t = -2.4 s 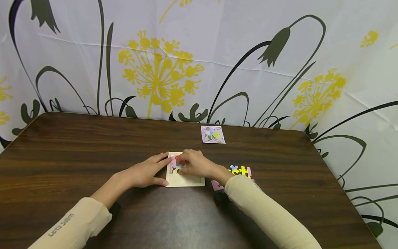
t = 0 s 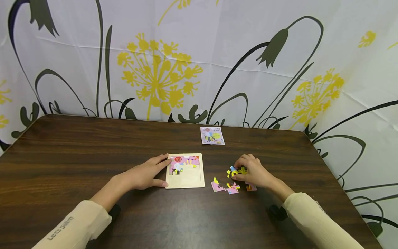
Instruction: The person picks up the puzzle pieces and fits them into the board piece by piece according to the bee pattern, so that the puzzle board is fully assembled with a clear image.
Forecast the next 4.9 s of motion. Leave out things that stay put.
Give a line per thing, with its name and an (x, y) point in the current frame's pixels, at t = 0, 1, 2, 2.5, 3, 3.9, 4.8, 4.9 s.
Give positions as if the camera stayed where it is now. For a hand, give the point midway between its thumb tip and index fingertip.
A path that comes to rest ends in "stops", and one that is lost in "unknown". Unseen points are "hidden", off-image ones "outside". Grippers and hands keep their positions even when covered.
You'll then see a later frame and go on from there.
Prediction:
blue and yellow puzzle piece: (233, 172) (231, 172) (229, 170) (221, 165) (202, 166) (183, 169) stops
right hand: (225, 173) (223, 171) (223, 171) (216, 166) (198, 166) (180, 170) stops

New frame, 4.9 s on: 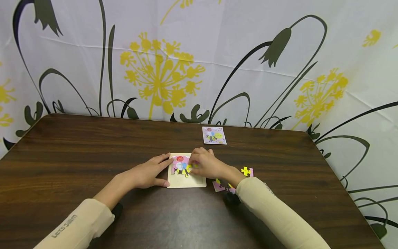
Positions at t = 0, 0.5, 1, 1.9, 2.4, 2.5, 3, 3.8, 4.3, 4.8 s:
right hand: (182, 169) (180, 170) (180, 170) (191, 163) (217, 162) (223, 163) (241, 169) stops

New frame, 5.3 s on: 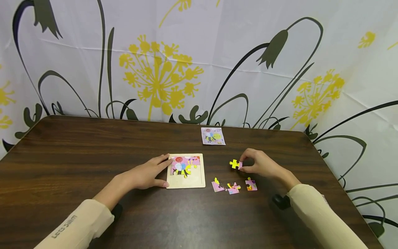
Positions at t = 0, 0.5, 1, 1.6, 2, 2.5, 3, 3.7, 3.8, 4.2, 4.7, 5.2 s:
yellow bee-face puzzle piece: (236, 164) (212, 164) (196, 169) stops
right hand: (232, 165) (209, 165) (194, 169) (191, 170) (189, 169) (188, 169) (188, 169) (197, 169) (200, 170) (208, 178) (213, 185) (213, 185)

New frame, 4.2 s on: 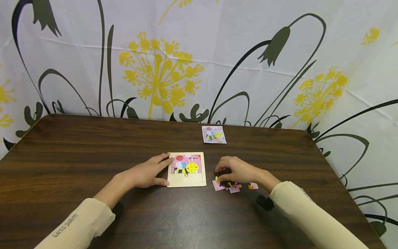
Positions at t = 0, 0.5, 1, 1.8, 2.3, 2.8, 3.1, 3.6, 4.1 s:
pink corner puzzle piece with yellow tab: (218, 185) (218, 185) (218, 185) (217, 184) (217, 184) (217, 184) (217, 183) (215, 181) (209, 177)
right hand: (209, 176) (214, 183) (213, 184) (213, 184) (213, 184) (212, 184) (212, 183) (211, 180) (205, 177)

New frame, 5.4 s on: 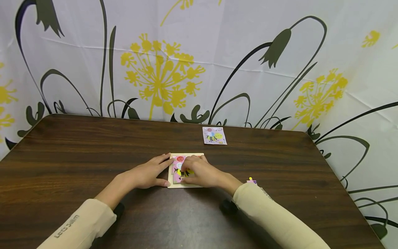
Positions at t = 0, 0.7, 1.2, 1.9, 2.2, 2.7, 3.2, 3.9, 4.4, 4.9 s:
right hand: (175, 177) (172, 179) (171, 177) (171, 178) (176, 176) (190, 173) (211, 175) (227, 187) stops

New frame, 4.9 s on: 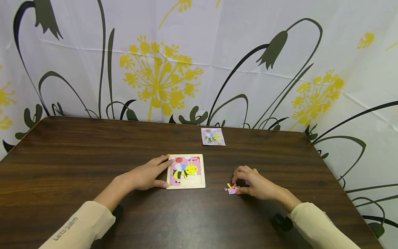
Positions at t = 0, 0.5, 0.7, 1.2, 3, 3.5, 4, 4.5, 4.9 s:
pink edge puzzle piece with bee stripes: (232, 190) (231, 188) (231, 187) (230, 187) (200, 179) (187, 180) stops
right hand: (225, 188) (225, 188) (225, 188) (225, 186) (196, 177) (184, 180) (181, 180) stops

